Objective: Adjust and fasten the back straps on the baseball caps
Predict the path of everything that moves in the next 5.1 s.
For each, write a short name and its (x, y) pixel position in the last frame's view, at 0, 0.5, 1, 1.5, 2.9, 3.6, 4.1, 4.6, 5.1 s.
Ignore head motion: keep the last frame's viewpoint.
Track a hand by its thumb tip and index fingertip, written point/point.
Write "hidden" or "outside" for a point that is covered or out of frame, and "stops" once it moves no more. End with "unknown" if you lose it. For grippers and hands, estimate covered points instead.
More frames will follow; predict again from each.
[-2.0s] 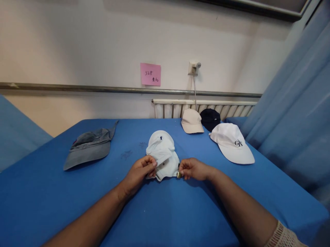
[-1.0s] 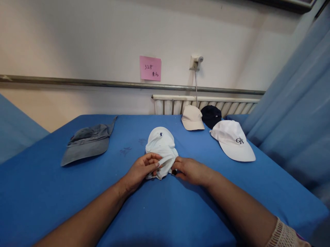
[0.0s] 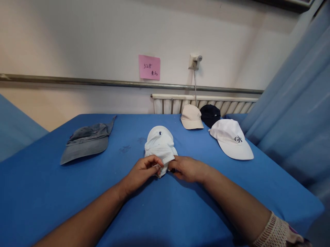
left hand: (162, 167)/(162, 167) (162, 178)/(169, 166) (156, 160)/(156, 153) (157, 159)/(155, 152) (156, 159)/(156, 155) (161, 164)/(162, 161) (163, 167)/(166, 166) (163, 168)/(166, 167) (163, 168)/(164, 169)
right hand: (176, 175)/(169, 174) (179, 175)/(173, 175) (173, 167)/(167, 163) (169, 172)/(165, 165) (170, 161)/(170, 157) (175, 164)/(174, 161) (176, 167)/(175, 162) (177, 168)/(175, 164) (175, 169)/(171, 164)

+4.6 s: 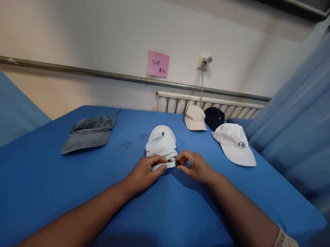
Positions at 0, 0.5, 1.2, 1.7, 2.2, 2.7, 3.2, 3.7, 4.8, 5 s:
left hand: (166, 166)/(169, 166) (167, 166)/(167, 167) (168, 166)/(167, 169) (169, 166)/(166, 170) (169, 167)/(165, 171) (169, 166)/(168, 170) stops
right hand: (179, 167)/(178, 163) (178, 168)/(174, 163) (176, 168)/(171, 165) (175, 169)/(171, 166) (174, 170)/(171, 168) (174, 169)/(170, 167) stops

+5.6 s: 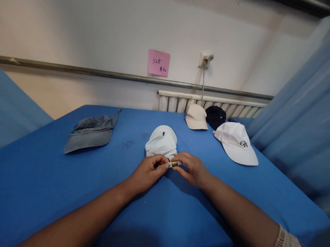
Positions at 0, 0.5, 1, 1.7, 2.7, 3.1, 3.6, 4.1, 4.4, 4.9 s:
left hand: (170, 166)/(169, 168) (171, 169)/(172, 163) (170, 168)/(171, 162) (168, 165)/(169, 162) (167, 165)/(169, 162) (169, 166)/(171, 161) (168, 165)/(170, 161) (167, 161)/(167, 158) (166, 158)/(162, 155) (166, 157)/(162, 154)
right hand: (175, 168)/(171, 165) (175, 168)/(173, 158) (175, 162)/(176, 162) (182, 153)/(182, 151) (185, 149)/(187, 147) (175, 160)/(174, 154) (180, 155)/(181, 154) (182, 155)/(181, 151) (187, 151)/(186, 147) (174, 160)/(174, 152)

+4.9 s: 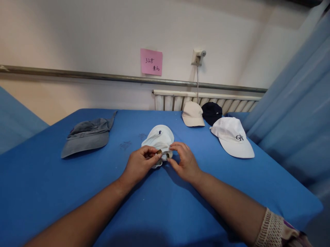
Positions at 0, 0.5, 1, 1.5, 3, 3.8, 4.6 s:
left hand: (162, 155)/(158, 153) (163, 159)/(161, 157) (163, 158)/(161, 156) (165, 159)/(162, 155) (164, 164)/(166, 157) (165, 163)/(169, 158) (165, 163)/(170, 157)
right hand: (171, 158)/(170, 150) (172, 155)/(170, 156) (168, 163)/(167, 152) (170, 159)/(163, 152) (170, 158)/(166, 158) (171, 158)/(168, 159) (173, 160)/(171, 161)

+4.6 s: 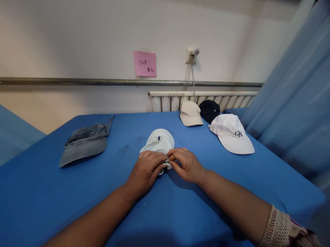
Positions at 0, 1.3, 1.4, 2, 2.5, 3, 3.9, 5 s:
pale blue baseball cap with small dark logo: (158, 145) (156, 143) (156, 144) (153, 146) stops
left hand: (164, 166)/(169, 160) (158, 163)/(156, 151) (156, 163)/(154, 149) (151, 159)/(152, 160) (153, 162)/(152, 163) (153, 163)/(154, 163) (156, 163)/(154, 161) (156, 161)/(155, 164)
right hand: (171, 162)/(170, 164) (166, 163)/(165, 163) (167, 162)/(163, 162) (161, 170)/(158, 166) (159, 167)/(154, 163) (160, 169)/(153, 163) (163, 167)/(159, 163) (165, 167)/(158, 161)

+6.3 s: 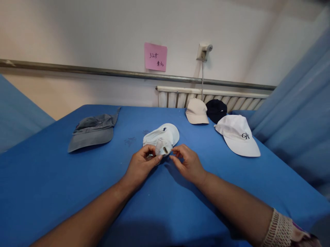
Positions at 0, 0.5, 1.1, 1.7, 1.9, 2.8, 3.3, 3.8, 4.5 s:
left hand: (164, 157)/(159, 155) (166, 156)/(160, 154) (164, 157)/(160, 155) (159, 154)/(160, 153) (159, 157)/(154, 163) (159, 154)/(156, 162) (164, 160)/(160, 154) (163, 154)/(164, 154) (169, 149)/(170, 144)
right hand: (172, 157)/(172, 152) (169, 157)/(170, 144) (172, 155)/(168, 149) (173, 159)/(166, 154) (172, 160)/(165, 156) (172, 159)/(165, 157) (173, 158)/(166, 154) (172, 157)/(166, 154) (176, 147)/(175, 143)

